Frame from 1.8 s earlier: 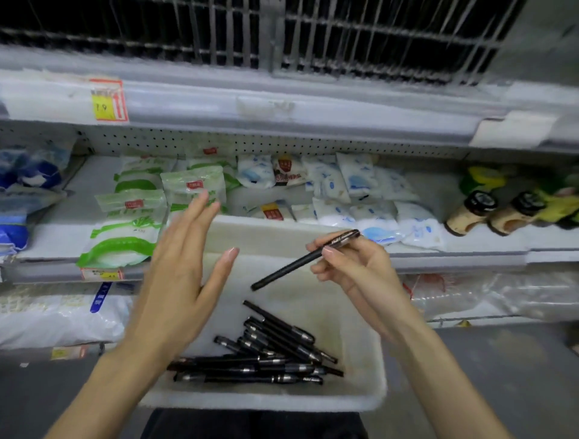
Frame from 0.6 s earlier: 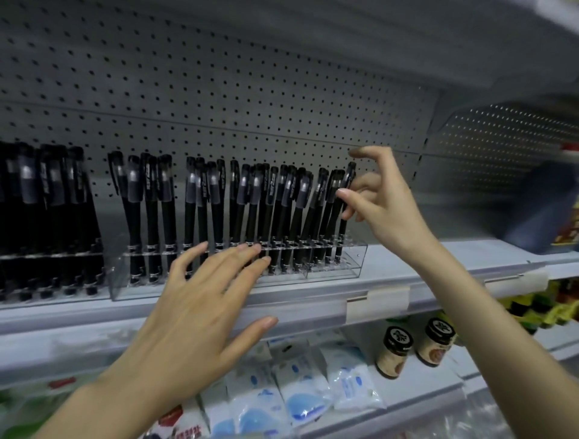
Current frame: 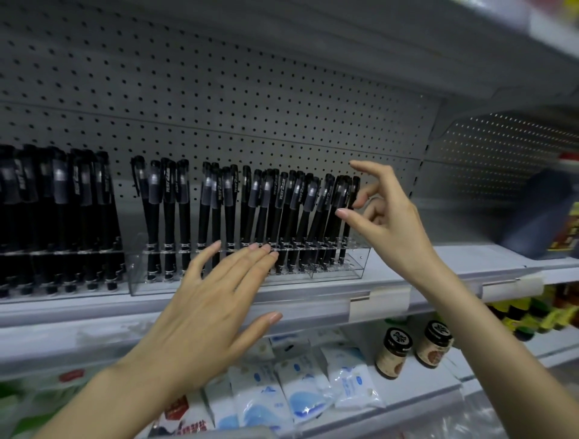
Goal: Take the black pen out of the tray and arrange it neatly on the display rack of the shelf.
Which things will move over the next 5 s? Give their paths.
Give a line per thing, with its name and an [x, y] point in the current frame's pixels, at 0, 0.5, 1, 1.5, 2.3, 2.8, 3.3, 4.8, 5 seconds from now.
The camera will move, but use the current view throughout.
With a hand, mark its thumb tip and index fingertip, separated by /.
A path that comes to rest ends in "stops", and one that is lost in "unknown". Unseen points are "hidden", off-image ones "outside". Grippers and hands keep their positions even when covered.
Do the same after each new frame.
black pen: hidden hidden hidden outside [480, 289] [379, 196] [357, 209] [348, 231] [348, 231]
left hand: [281, 307]/[269, 255] outside outside outside [293, 314]/[292, 267] [289, 288]/[287, 251] stops
right hand: [338, 209]/[350, 163] outside outside outside [426, 300]/[434, 282] [350, 211]/[359, 208] [334, 224]/[351, 216] [354, 189]/[368, 157] [342, 196]/[353, 164]

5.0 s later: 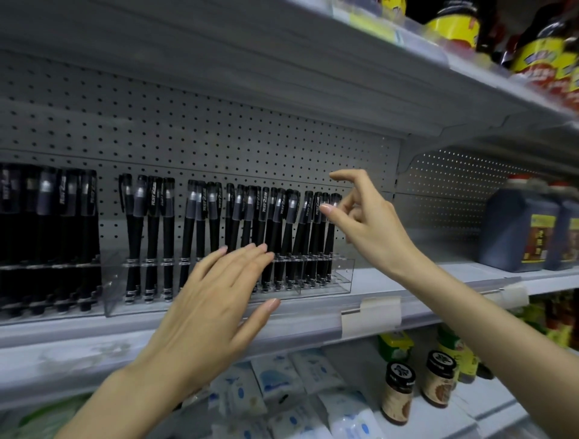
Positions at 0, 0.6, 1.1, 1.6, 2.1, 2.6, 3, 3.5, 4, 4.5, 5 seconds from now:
black pen: outside outside outside outside [274, 397] [374, 236] [357, 215] [344, 231] [340, 237] [340, 239] hidden
left hand: [277, 297]/[270, 258] outside outside outside [177, 362]/[189, 306] [292, 295]/[288, 268] [291, 296]/[285, 266] [289, 294]/[287, 271] [289, 296]/[283, 274] [290, 296]/[287, 263] outside
right hand: [320, 203]/[327, 174] outside outside outside [273, 419]/[277, 395] [388, 213]/[391, 202] [363, 192]/[370, 176] [345, 210]/[351, 183] [340, 222]/[346, 194] [334, 231]/[332, 182] outside

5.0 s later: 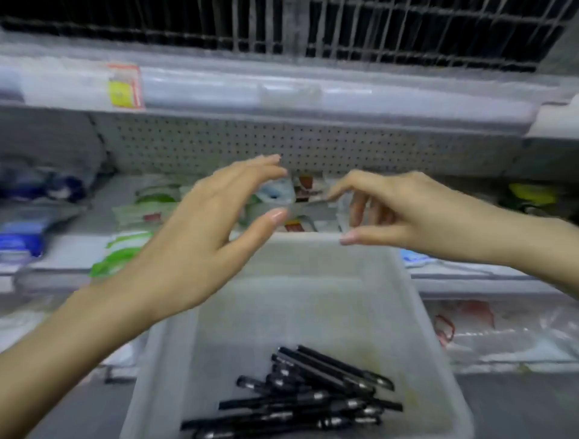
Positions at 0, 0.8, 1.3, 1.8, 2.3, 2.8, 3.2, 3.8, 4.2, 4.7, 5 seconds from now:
black pen: [345, 367] [342, 383] [338, 316] [442, 49] outside outside outside outside hidden hidden hidden
black pen: hidden hidden [319, 363] [319, 363] [319, 363] [319, 363] [319, 363] [319, 363] [319, 363] [319, 363] [319, 379]
left hand: [285, 209]/[291, 171] [219, 326]/[207, 272] [229, 285]/[225, 239] [309, 52]/[313, 18] [317, 41]/[314, 4] [319, 27]/[316, 18] [319, 26]/[319, 14] [320, 28]/[322, 0] [280, 148]/[283, 107] [199, 352]/[206, 309] [200, 343]/[209, 302]
right hand: [344, 242]/[324, 202] [319, 384]/[325, 377] [326, 310]/[327, 318] [463, 65]/[447, 60] outside outside outside outside [292, 94]/[295, 63] [306, 360]/[314, 350] [301, 386]/[310, 370]

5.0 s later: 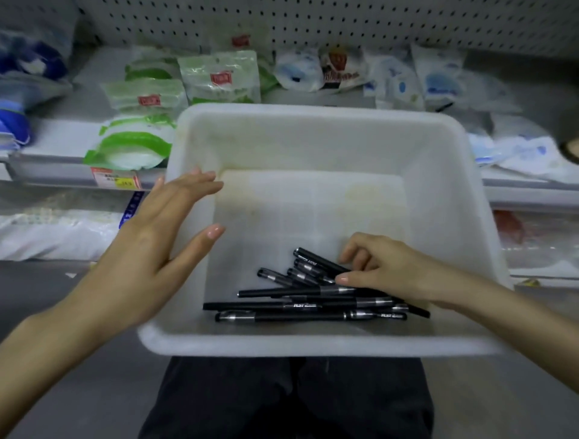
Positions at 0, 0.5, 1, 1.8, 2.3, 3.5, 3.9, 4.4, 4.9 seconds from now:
black pen: [348, 273] [370, 213] outside hidden hidden hidden hidden hidden hidden
black pen: hidden hidden hidden hidden hidden hidden [353, 279] [344, 284] [350, 292]
left hand: [221, 223]/[228, 179] [223, 165]/[226, 113] unknown
right hand: [330, 278]/[341, 264] [360, 196]/[361, 206] unknown

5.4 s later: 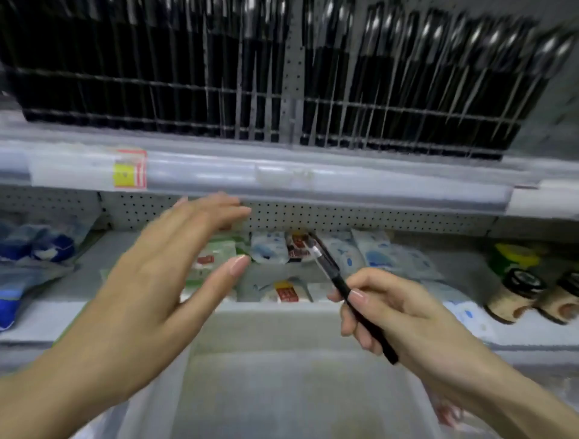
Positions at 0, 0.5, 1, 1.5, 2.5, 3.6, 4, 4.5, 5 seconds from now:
black pen: [351, 298] outside outside [352, 42] hidden hidden hidden hidden hidden
black pen: hidden hidden hidden hidden outside outside [391, 254] outside [383, 41]
left hand: [249, 253]/[264, 206] [326, 129]/[324, 90] [330, 135]/[325, 104] [328, 135]/[322, 106] [215, 433]/[219, 373] [230, 422]/[235, 363] [319, 214]/[321, 156] [341, 139]/[330, 95] [338, 136]/[328, 102]
right hand: [342, 296]/[332, 308] outside outside [347, 25]/outside outside/[259, 414] [295, 428]/[300, 433] [386, 197]/[372, 161] outside outside

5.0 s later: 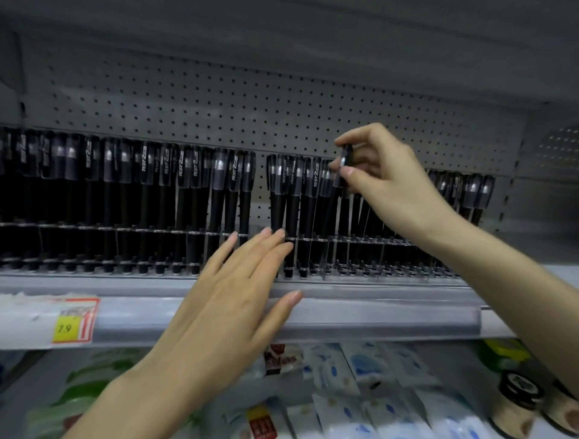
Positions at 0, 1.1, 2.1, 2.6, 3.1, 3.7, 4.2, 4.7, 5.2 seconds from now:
black pen: hidden hidden hidden hidden outside outside [386, 186] [362, 167] [346, 202]
left hand: [301, 287]/[292, 246] [299, 281]/[294, 243] outside outside outside outside [270, 311]/[267, 261] [289, 296]/[281, 250] [287, 293]/[280, 248]
right hand: [339, 164]/[333, 142] [323, 184]/[326, 142] outside/[256, 415] outside outside outside [370, 144]/[402, 105] [350, 128]/[382, 103] [330, 176]/[343, 140]

